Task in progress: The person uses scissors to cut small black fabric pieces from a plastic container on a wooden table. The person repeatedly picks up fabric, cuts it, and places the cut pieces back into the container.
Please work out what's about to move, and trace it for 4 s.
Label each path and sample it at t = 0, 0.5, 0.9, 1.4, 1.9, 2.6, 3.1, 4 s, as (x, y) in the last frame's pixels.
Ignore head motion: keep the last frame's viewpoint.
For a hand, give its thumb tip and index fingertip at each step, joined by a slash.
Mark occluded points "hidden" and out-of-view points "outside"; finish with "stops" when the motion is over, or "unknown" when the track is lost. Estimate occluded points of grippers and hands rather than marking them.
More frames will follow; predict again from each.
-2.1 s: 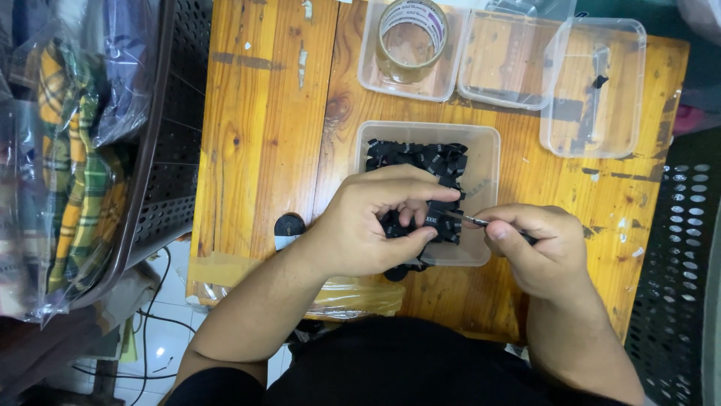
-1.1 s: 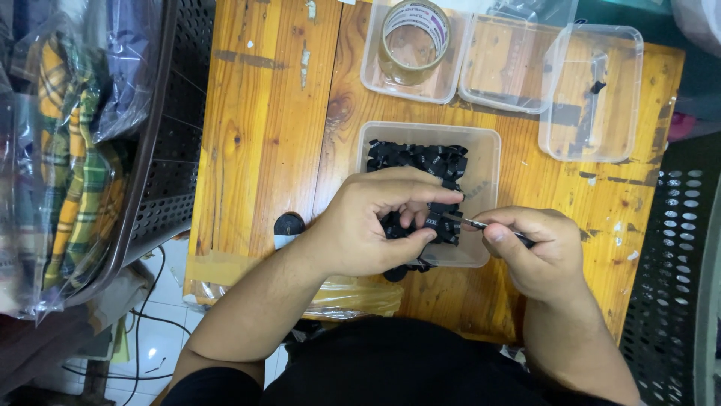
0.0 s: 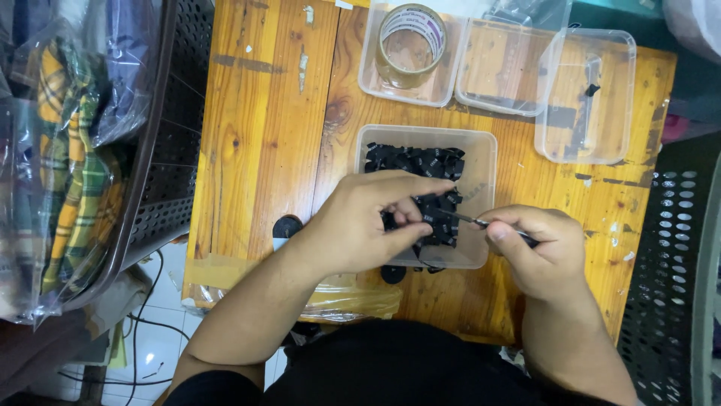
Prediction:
small black-handled scissors: (484, 224) (494, 222) (497, 217) (490, 219) (480, 222) (477, 223) (477, 222) (489, 219)
left hand: (431, 231)/(449, 186) (427, 221)/(425, 216) (427, 203)/(412, 173) (427, 218)/(443, 193) (435, 221)/(446, 199) (429, 224)/(453, 189) (430, 224)/(451, 188) (429, 224)/(434, 204)
right hand: (491, 226)/(480, 228) (508, 224)/(488, 222) (510, 219)/(489, 216) (501, 220)/(482, 222) (488, 224)/(472, 224) (485, 225)/(471, 225) (484, 226)/(472, 225) (500, 220)/(485, 219)

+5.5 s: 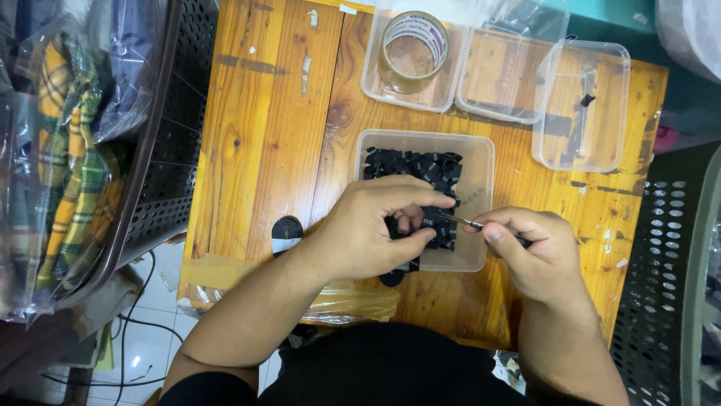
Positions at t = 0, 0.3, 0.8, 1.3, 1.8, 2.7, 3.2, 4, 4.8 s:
left hand: (435, 231)/(455, 204) (435, 231)/(455, 201) (434, 234)/(457, 201) (434, 240)/(460, 207) (433, 232)/(439, 208) (430, 229)/(443, 191) (432, 236)/(452, 194) (431, 241)/(454, 197) (432, 245)/(458, 199)

